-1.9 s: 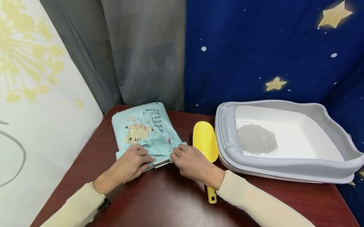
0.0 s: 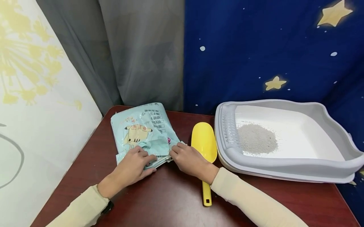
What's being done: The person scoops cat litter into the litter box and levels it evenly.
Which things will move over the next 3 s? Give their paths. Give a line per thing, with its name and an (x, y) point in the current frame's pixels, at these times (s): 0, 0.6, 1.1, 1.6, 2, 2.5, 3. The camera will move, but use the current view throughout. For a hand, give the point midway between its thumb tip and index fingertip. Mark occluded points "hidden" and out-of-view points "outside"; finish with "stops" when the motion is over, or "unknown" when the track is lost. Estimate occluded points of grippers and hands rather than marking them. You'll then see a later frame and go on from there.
right hand: (170, 156) (180, 148) (179, 149) (171, 156) stops

